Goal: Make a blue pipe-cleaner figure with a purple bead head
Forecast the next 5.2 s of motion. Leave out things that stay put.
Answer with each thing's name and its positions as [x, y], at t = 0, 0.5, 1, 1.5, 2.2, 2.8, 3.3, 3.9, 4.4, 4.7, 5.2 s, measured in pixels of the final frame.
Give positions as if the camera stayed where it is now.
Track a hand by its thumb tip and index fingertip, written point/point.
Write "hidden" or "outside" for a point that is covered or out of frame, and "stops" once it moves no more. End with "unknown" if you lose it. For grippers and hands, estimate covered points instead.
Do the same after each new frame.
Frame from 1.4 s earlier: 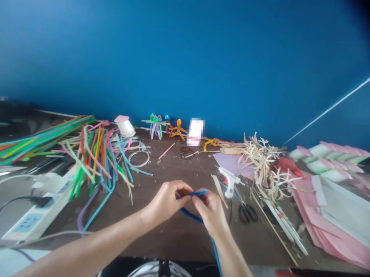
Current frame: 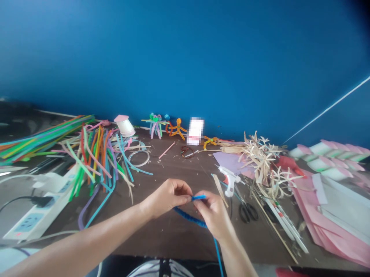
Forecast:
blue pipe-cleaner figure with purple bead: [186, 209] [187, 204] [186, 204] [185, 208] [185, 211] [185, 211] [188, 197] [188, 203] [184, 195] [187, 197] [185, 181]
left hand: [192, 199]/[191, 198] [191, 193]/[194, 193] [191, 194]/[192, 195] [192, 197]/[190, 200] [195, 200]/[189, 203] [192, 201]/[190, 204] [186, 193]/[186, 196] [185, 202]/[187, 206] [181, 194]/[183, 197] [184, 194]/[186, 197] [190, 172]/[188, 176]
right hand: [194, 199]/[194, 208] [195, 193]/[195, 203] [195, 195]/[193, 203] [197, 198]/[193, 201] [197, 200]/[194, 202] [197, 201]/[194, 206] [194, 205]/[190, 204] [192, 197]/[193, 204] [195, 201]/[190, 203] [193, 187]/[191, 190] [197, 169]/[193, 169]

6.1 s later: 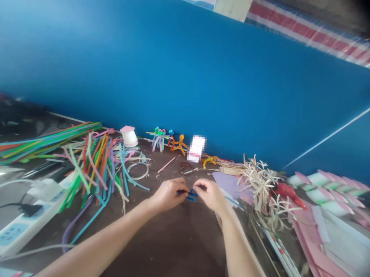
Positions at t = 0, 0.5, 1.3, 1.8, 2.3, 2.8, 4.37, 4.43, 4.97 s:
left hand: [186, 193]/[190, 195] [189, 191]/[190, 193] [185, 193]/[190, 194] [186, 191]/[189, 193] [185, 188]/[190, 191] [185, 190]/[187, 193] [185, 194]/[183, 196] [185, 195]/[185, 197] [186, 192]/[191, 195]
right hand: [195, 187]/[193, 190] [198, 189]/[193, 191] [198, 189]/[196, 190] [196, 192]/[191, 194] [194, 195]/[191, 200] [197, 194]/[194, 197] [195, 197]/[194, 201] [196, 196]/[195, 198] [197, 193]/[194, 202]

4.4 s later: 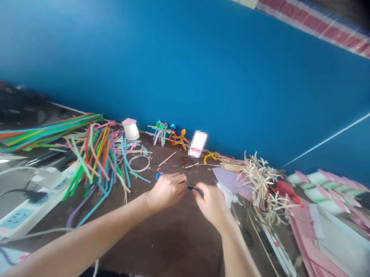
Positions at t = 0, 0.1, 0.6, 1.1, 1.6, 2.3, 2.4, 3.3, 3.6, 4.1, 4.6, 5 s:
left hand: [186, 187]/[184, 190] [186, 188]/[186, 191] [187, 185]/[192, 188] [185, 183]/[190, 185] [185, 183]/[188, 186] [185, 184]/[190, 186] [185, 184]/[190, 185] [187, 185]/[191, 189] [189, 194]/[191, 197] [189, 186]/[192, 189] [187, 188]/[191, 190] [191, 184]/[191, 188]

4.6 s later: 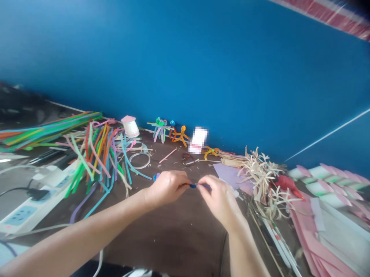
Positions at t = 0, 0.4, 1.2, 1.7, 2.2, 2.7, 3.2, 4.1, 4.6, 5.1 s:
blue pipe-cleaner figure with purple bead: [186, 185] [186, 186] [184, 181] [187, 188] [183, 181] [185, 189] [187, 185] [184, 195] [181, 190] [183, 200]
left hand: [187, 184]/[191, 186] [192, 179]/[192, 184] [187, 180]/[189, 183] [189, 187]/[191, 190] [186, 180]/[189, 182] [189, 191]/[192, 194] [189, 182]/[191, 184] [189, 190]/[190, 192] [187, 180]/[187, 183] [190, 188]/[188, 190]
right hand: [201, 184]/[199, 187] [199, 184]/[195, 188] [197, 188]/[194, 190] [200, 183]/[195, 185] [194, 190]/[193, 195] [198, 184]/[196, 189] [195, 187]/[195, 196] [196, 183]/[194, 187] [191, 194]/[190, 200] [192, 191]/[190, 181]

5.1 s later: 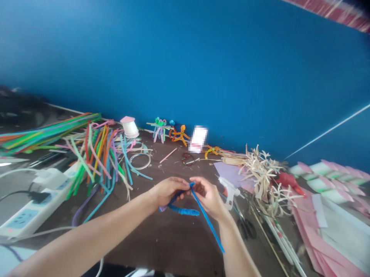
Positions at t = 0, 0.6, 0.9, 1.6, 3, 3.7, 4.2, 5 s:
blue pipe-cleaner figure with purple bead: [184, 200] [184, 194] [181, 199] [182, 200] [184, 199] [187, 188] [185, 199] [185, 193]
left hand: [191, 187]/[189, 189] [186, 193]/[187, 196] [187, 195]/[187, 194] [191, 192]/[188, 195] [196, 188]/[194, 189] [187, 182]/[190, 184] [189, 198]/[191, 202] [189, 186]/[190, 189]
right hand: [193, 190]/[191, 181] [190, 190]/[192, 194] [191, 187]/[192, 194] unknown

